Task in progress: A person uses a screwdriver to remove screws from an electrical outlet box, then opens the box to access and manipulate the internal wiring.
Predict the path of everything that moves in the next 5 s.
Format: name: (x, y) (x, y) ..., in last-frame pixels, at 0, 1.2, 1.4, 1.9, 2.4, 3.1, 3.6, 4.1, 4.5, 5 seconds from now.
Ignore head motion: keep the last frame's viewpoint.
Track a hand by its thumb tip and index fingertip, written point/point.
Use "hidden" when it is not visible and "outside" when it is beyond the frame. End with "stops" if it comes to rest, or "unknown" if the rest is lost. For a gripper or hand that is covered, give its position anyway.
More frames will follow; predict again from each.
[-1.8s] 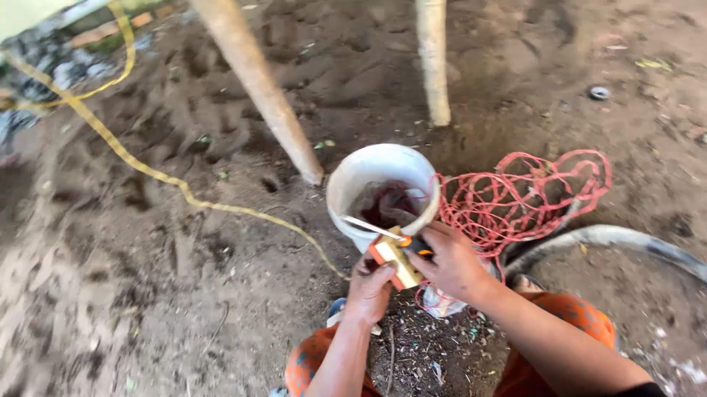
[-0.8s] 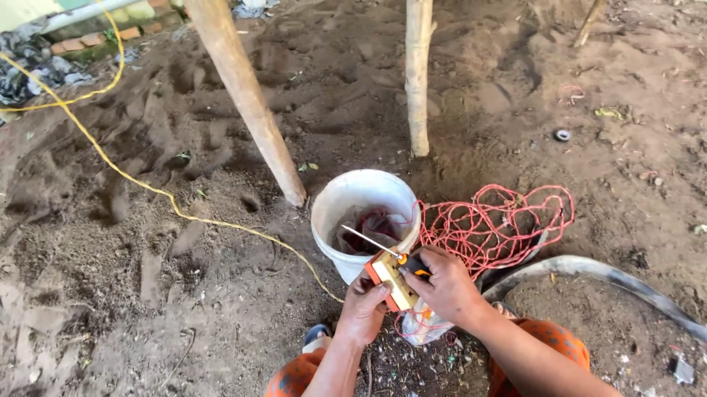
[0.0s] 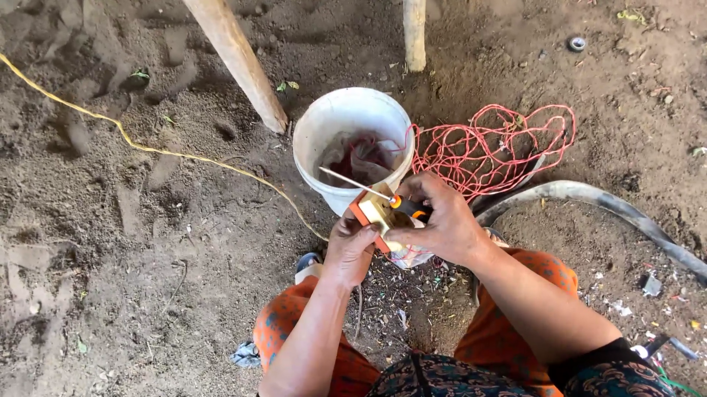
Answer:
orange outlet box: (369, 222) (349, 205) (372, 215) (367, 216) (382, 208) (385, 205) (409, 197) (417, 179) (402, 183) (416, 172)
cream outlet cover plate: (386, 216) (440, 208) (441, 221) (432, 238) stops
black and orange screwdriver: (393, 201) (455, 197) (454, 210) (441, 225) (451, 251) (437, 260) stops
long yellow wire: (177, 154) (245, 151) (253, 149) (262, 158) (281, 149) (237, 124) (221, 153) (233, 128) (221, 144) (236, 125)
left hand: (372, 231)/(370, 204) (337, 208)/(352, 186) (360, 219)/(374, 193) (355, 218)/(364, 205) (368, 208)/(375, 194) (368, 212)/(375, 190) (388, 208)/(391, 205) (368, 190)/(379, 190) (381, 196)/(384, 192) (379, 193)/(381, 170)
right hand: (391, 231)/(402, 197) (437, 213)/(447, 217) (438, 227)/(441, 230) (429, 240)/(440, 242) (443, 259)/(452, 270) (396, 231)/(378, 148) (423, 243)/(408, 150) (411, 230)/(419, 142) (396, 226)/(407, 137) (412, 205)/(411, 143)

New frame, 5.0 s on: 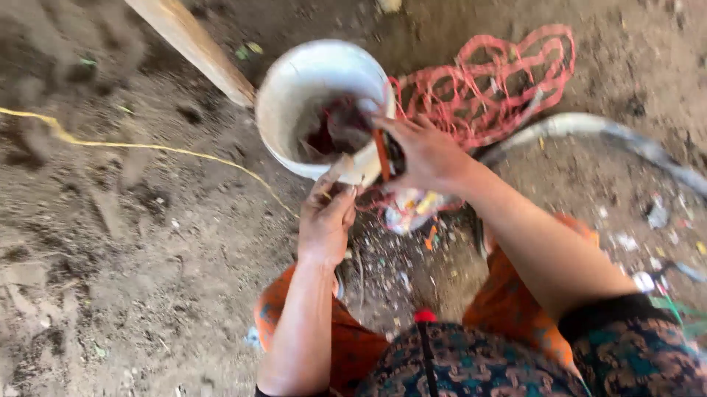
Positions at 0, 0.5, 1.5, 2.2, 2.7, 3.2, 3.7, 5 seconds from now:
orange outlet box: (387, 154) (421, 184) hidden hidden hidden hidden hidden hidden
long yellow wire: (160, 148) (194, 161) (195, 163) (217, 157) (233, 142) (220, 159) (209, 152) (237, 102)
left hand: (347, 189)/(346, 161) (364, 195)/(358, 169) (378, 198)/(380, 178) (395, 201)/(396, 176) (370, 193)/(376, 183) (370, 200)/(375, 192) (346, 180)/(340, 160) (411, 165)/(393, 122)
right hand: (388, 191)/(376, 122) (403, 218)/(410, 189) (392, 197)/(395, 191) (378, 185)/(377, 181) (394, 169)/(389, 174) (388, 186)/(381, 181) (390, 180)/(392, 180) (413, 134)/(391, 136)

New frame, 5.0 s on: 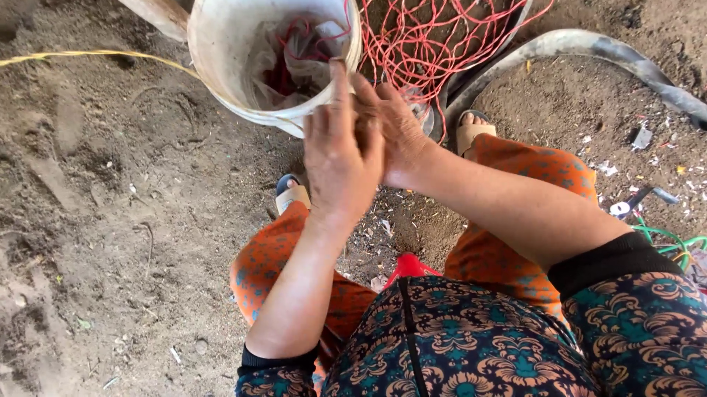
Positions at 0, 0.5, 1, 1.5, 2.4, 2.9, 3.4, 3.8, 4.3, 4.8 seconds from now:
long yellow wire: (127, 53) (132, 68) (120, 132) (122, 135) (91, 115) (83, 189) (112, 158) (95, 179) (114, 200) (141, 159)
left hand: (378, 125)/(345, 69) (374, 160)/(345, 131) (329, 166)/(303, 120) (344, 196)/(341, 177) (305, 194)/(275, 141) (336, 222)/(303, 182) (322, 231)/(296, 191) (283, 233)/(252, 201) (288, 236)/(282, 233) (294, 221)/(277, 191)
right hand: (383, 80)/(357, 83) (349, 115)/(352, 98) (337, 130)/(331, 126) (327, 185)/(334, 183) (315, 154)/(316, 165) (349, 197)/(347, 195) (346, 192)/(344, 197) (357, 124)/(349, 125) (464, 52)/(455, 45) (625, 33)/(622, 15)

